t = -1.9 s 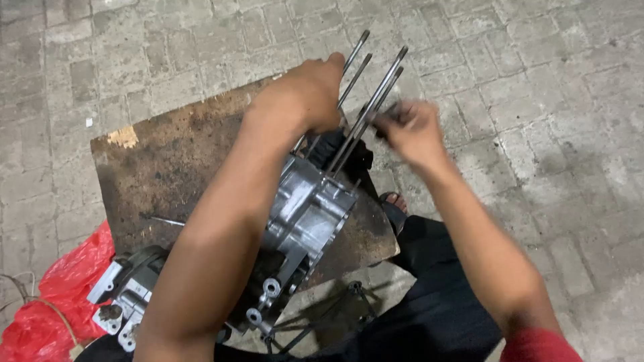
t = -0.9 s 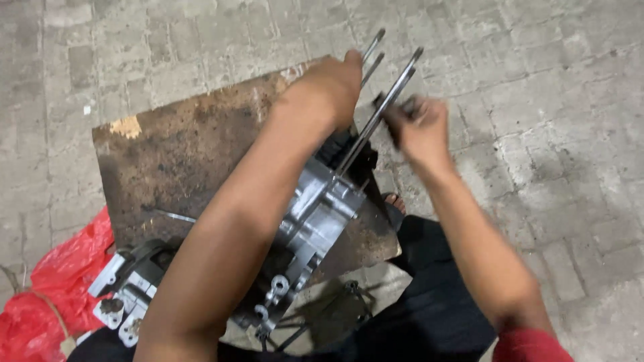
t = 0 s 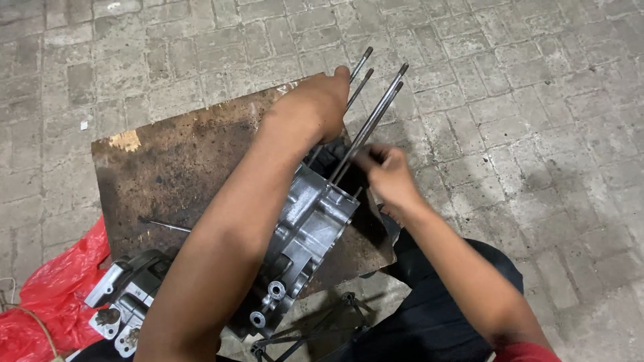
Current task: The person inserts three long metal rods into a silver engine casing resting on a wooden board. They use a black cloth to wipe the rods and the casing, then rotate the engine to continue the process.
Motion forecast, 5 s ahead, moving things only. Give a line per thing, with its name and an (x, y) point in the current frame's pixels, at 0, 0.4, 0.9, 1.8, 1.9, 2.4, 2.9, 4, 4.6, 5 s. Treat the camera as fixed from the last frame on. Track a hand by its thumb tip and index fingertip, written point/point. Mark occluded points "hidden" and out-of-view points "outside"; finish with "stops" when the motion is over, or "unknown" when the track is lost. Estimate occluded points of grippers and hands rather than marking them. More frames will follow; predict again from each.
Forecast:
silver engine casing with long studs: (304, 221) (301, 223) (302, 223) (300, 224) (299, 223) (294, 223) (293, 221) (282, 224) stops
small black cloth: (370, 158) (347, 178) (365, 155) (361, 159) (365, 157) (373, 153) (369, 151) (379, 159) stops
left hand: (327, 128)/(333, 81) (321, 129)/(330, 79) (321, 132)/(329, 75) (320, 134)/(330, 79) (321, 133)/(329, 81) (317, 133)/(327, 82) (313, 130)/(323, 84) (353, 155)/(372, 108) (359, 133)/(370, 128) (364, 130)/(368, 132)
right hand: (350, 153)/(351, 166) (334, 170)/(336, 181) (354, 142)/(355, 140) (348, 142)/(355, 146) (355, 150)/(358, 143) (367, 157)/(363, 153) (354, 149)/(362, 153) (367, 164)/(380, 167) (386, 155)/(383, 160) (388, 148)/(386, 157)

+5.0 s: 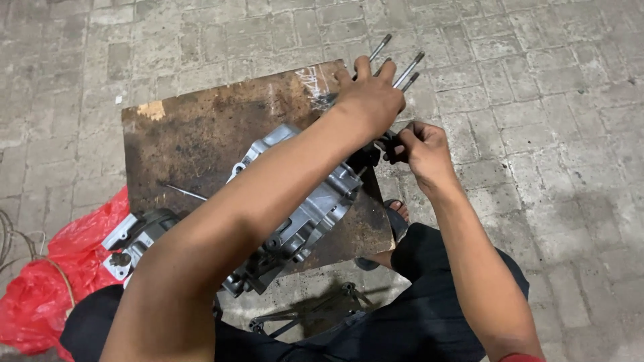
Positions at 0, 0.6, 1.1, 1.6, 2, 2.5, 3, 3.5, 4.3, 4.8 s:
small black cloth: (396, 141) (396, 145) (398, 144) (403, 141) (403, 144) (403, 145) (403, 145) (393, 155) (380, 167) (382, 173)
left hand: (381, 112)/(385, 115) (375, 119)/(379, 111) (383, 112)/(383, 105) (384, 117)/(382, 106) (387, 117)/(382, 103) (386, 113)/(383, 104) (383, 118)/(383, 108) (389, 129)/(389, 116) (385, 123)/(384, 113) (379, 115)/(375, 97)
right hand: (402, 133)/(400, 142) (401, 137)/(399, 145) (402, 136)/(399, 144) (386, 153)/(393, 145) (382, 145)/(389, 145) (378, 148)/(390, 142) (395, 148)/(395, 140) (389, 141)/(388, 144) (384, 141)/(390, 153) (381, 145)/(386, 148)

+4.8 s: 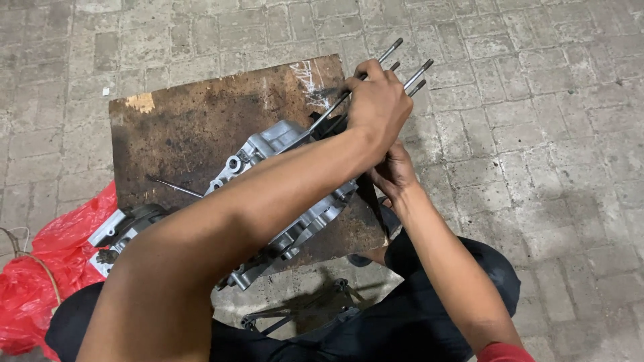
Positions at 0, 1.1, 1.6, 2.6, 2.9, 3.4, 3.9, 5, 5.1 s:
silver engine casing with long studs: (288, 194) (292, 192) (291, 193) (288, 194) (293, 195) (298, 193) (297, 193) (301, 197) (304, 195)
small black cloth: (377, 168) (377, 162) (378, 159) (378, 150) (374, 150) (373, 147) (392, 123) (380, 139) (362, 157)
left hand: (375, 108)/(371, 90) (382, 129)/(379, 110) (387, 134)/(377, 111) (380, 116)/(376, 106) (371, 134)/(408, 97) (365, 125)/(418, 62) (362, 125)/(412, 62) (385, 107)/(398, 69) (397, 83)/(397, 63)
right hand: (377, 140)/(381, 142) (376, 139)/(382, 138) (375, 138)/(378, 136) (377, 128)/(374, 128) (367, 146)/(366, 138) (366, 141)/(365, 137) (379, 108)/(374, 112) (371, 139)/(365, 133) (350, 160)/(347, 160)

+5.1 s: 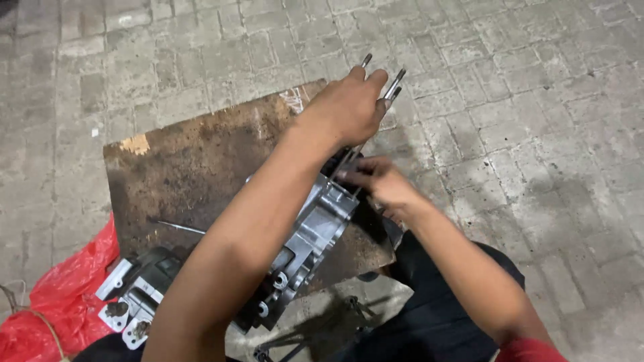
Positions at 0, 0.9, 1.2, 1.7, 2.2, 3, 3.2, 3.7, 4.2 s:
small black cloth: (354, 175) (380, 130) (380, 139) (384, 120) (368, 152) (379, 132) (364, 163) (380, 148) (378, 139)
left hand: (380, 103)/(378, 84) (337, 118)/(342, 75) (334, 120)/(341, 79) (339, 107)/(342, 85) (330, 114)/(340, 75) (340, 112)/(344, 77) (340, 115)/(345, 80) (341, 115)/(349, 80) (351, 108)/(341, 69)
right hand: (342, 179)/(339, 179) (369, 117)/(371, 125) (368, 133)/(367, 146) (380, 106)/(378, 121) (358, 146)/(353, 142) (374, 113)/(377, 122) (348, 155)/(353, 163) (371, 135)/(374, 141) (371, 120)/(368, 130)

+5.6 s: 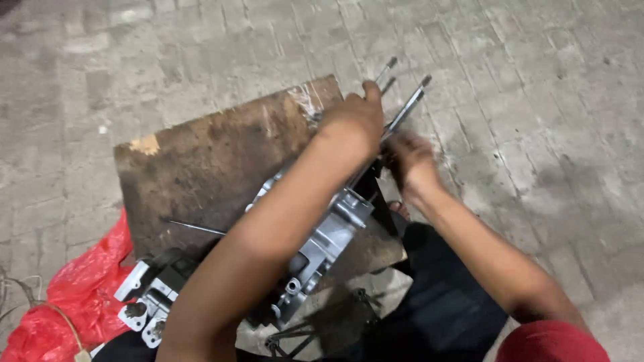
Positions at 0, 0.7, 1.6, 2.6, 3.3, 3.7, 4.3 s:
silver engine casing with long studs: (311, 229) (311, 221) (311, 221) (312, 221) (315, 217) stops
small black cloth: (393, 153) (391, 150) (395, 152) (418, 119) (410, 123) (387, 153) (426, 117)
left hand: (360, 128)/(362, 84) (374, 146)/(356, 96) (374, 157)/(365, 104) (373, 160)/(359, 100) (372, 150)/(360, 99) (365, 143)/(357, 95) (375, 149)/(357, 96)
right hand: (386, 136)/(386, 144) (390, 140)/(383, 137) (388, 140)/(393, 153) (421, 101)/(419, 111) (411, 99)/(412, 112) (367, 144)/(376, 155) (441, 109)/(442, 113)

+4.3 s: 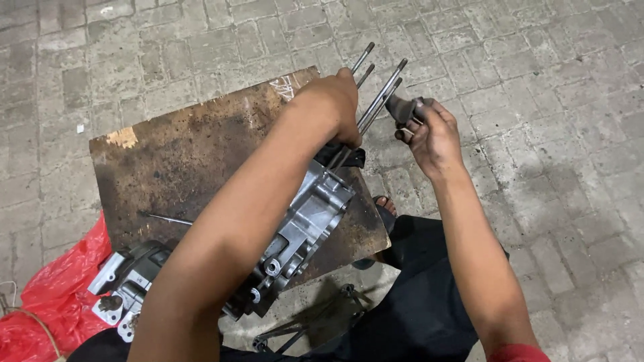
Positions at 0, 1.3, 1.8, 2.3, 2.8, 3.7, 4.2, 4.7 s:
small black cloth: (404, 112) (366, 155) (386, 130) (397, 114) (392, 111) (410, 122) (365, 161) (378, 138)
left hand: (355, 143)/(337, 93) (354, 147)/(336, 97) (353, 146)/(337, 96) (353, 153)/(339, 94) (356, 146)/(339, 93) (349, 111)/(336, 88) (334, 113)/(336, 86) (336, 115)/(338, 86)
right hand: (418, 103)/(419, 107) (357, 156)/(361, 149) (382, 136)/(373, 122) (395, 108)/(381, 103) (389, 127)/(386, 112) (406, 127)/(408, 120) (351, 163)/(356, 156) (347, 141)/(375, 152)

